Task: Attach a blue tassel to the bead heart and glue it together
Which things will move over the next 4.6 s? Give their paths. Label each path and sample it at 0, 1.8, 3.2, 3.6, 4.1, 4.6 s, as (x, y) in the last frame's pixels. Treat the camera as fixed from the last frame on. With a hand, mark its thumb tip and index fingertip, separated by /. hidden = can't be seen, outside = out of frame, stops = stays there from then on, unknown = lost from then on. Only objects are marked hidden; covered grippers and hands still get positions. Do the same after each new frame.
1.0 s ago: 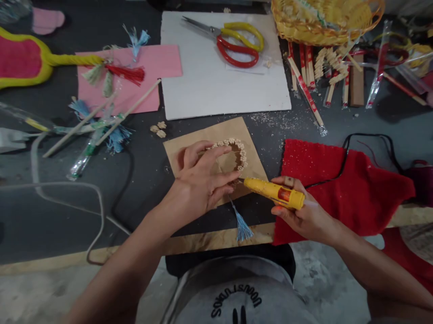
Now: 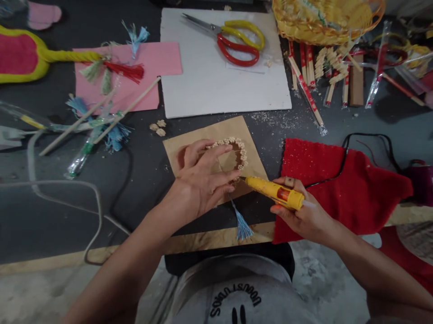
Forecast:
yellow hot glue gun: (277, 193) (282, 186) (285, 163) (286, 161) (292, 150) (292, 150)
left hand: (233, 182)/(238, 176) (233, 183)/(238, 176) (231, 181)/(236, 168) (231, 182)/(235, 167) (224, 179)/(235, 148) (226, 181)/(232, 148)
right hand: (271, 206)/(269, 191) (275, 202)/(271, 187) (286, 186)/(278, 171) (280, 188)/(272, 180) (240, 173)/(242, 173) (237, 177)/(240, 176)

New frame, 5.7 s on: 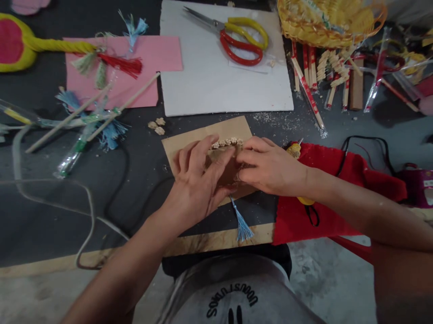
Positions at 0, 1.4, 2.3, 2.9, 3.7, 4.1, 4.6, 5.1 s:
yellow hot glue gun: (294, 152) (294, 152) (294, 152) (287, 165) (306, 166) (299, 170) (302, 159) (303, 159)
left hand: (230, 181)/(233, 150) (213, 192)/(224, 183) (217, 199)/(229, 195) (236, 186)/(233, 173) (240, 179)/(237, 169) (239, 176)/(234, 165) (239, 175)/(235, 168) (238, 182)/(233, 170)
right hand: (237, 177)/(241, 178) (238, 178)/(243, 181) (271, 168)/(255, 164) (282, 187)/(293, 166) (305, 183)/(314, 156) (301, 186)/(293, 160) (310, 171)/(302, 145) (307, 171)/(296, 153)

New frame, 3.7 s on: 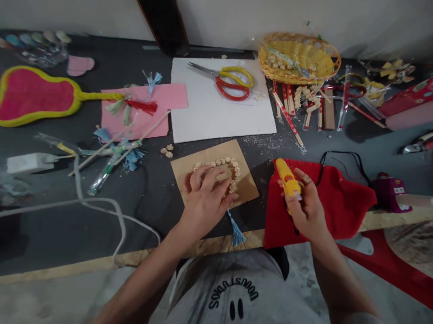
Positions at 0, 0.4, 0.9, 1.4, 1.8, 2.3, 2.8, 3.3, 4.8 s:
yellow hot glue gun: (288, 179) (280, 184) (283, 174) (284, 173) (283, 173) (283, 174) (268, 194) (265, 195) (283, 165)
left hand: (233, 191)/(231, 183) (232, 189)/(229, 181) (232, 189)/(229, 183) (232, 194)/(228, 185) (233, 191)/(230, 182) (226, 192)/(230, 185) (231, 203)/(236, 191) stops
right hand: (285, 194)/(293, 171) (280, 197)/(275, 176) (286, 185)/(280, 164) (285, 184)/(278, 170) (284, 185)/(276, 169) (284, 187)/(276, 172) (272, 212)/(260, 200) (267, 212)/(258, 200) (281, 184)/(284, 166)

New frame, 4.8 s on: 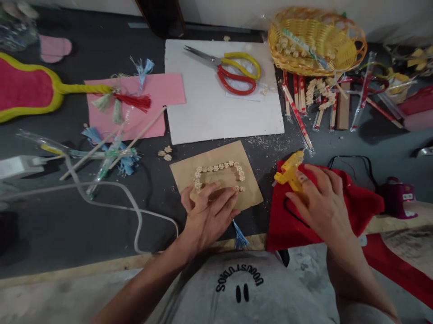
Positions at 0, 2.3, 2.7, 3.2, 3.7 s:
left hand: (236, 207)/(238, 197) (229, 208)/(238, 199) (232, 207)/(238, 196) (235, 207)/(239, 196) (202, 199)/(210, 186)
right hand: (287, 190)/(291, 172) (245, 187)/(246, 192) (252, 197)/(250, 200) (286, 193)/(288, 188) (294, 196)/(296, 189)

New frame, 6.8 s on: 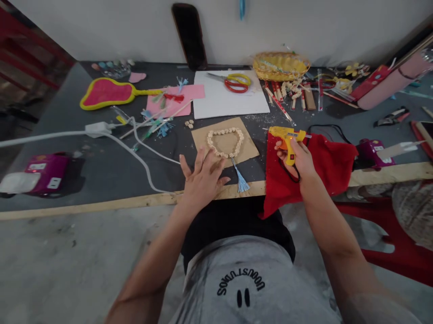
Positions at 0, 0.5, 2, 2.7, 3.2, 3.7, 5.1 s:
yellow hot glue gun: (287, 138) (286, 137) (287, 136) (287, 137) (287, 137) (286, 136) (269, 104)
left hand: (227, 177)/(227, 160) (228, 176)/(226, 159) (193, 132)/(191, 121) (193, 134)/(191, 120) (195, 131)/(195, 121) unknown
right hand: (290, 136)/(285, 137) (290, 137)/(284, 138) (290, 136)/(281, 139) (290, 136)/(281, 138) (291, 136)/(282, 138) (290, 137)/(282, 139) (274, 104)/(268, 111)

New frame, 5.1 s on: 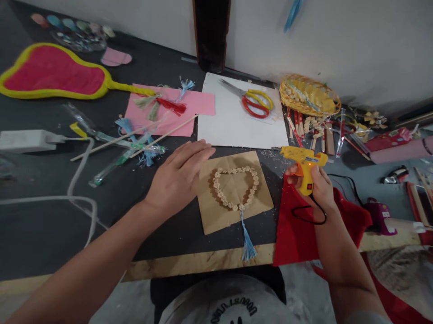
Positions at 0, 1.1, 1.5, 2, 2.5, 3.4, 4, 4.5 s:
yellow hot glue gun: (305, 160) (296, 163) (280, 158) (268, 150) (271, 159) (268, 170) (262, 162) (262, 163)
left hand: (197, 166)/(217, 151) (227, 184)/(233, 175) (225, 187)/(232, 175) (228, 188)/(231, 173) (225, 188)/(229, 173) (228, 188)/(227, 176) stops
right hand: (313, 165)/(299, 165) (301, 167)/(289, 172) (287, 163)/(275, 173) (275, 154)/(266, 167) (277, 166)/(264, 175) (271, 181)/(263, 187) (264, 169)/(264, 183) (262, 172)/(260, 182)

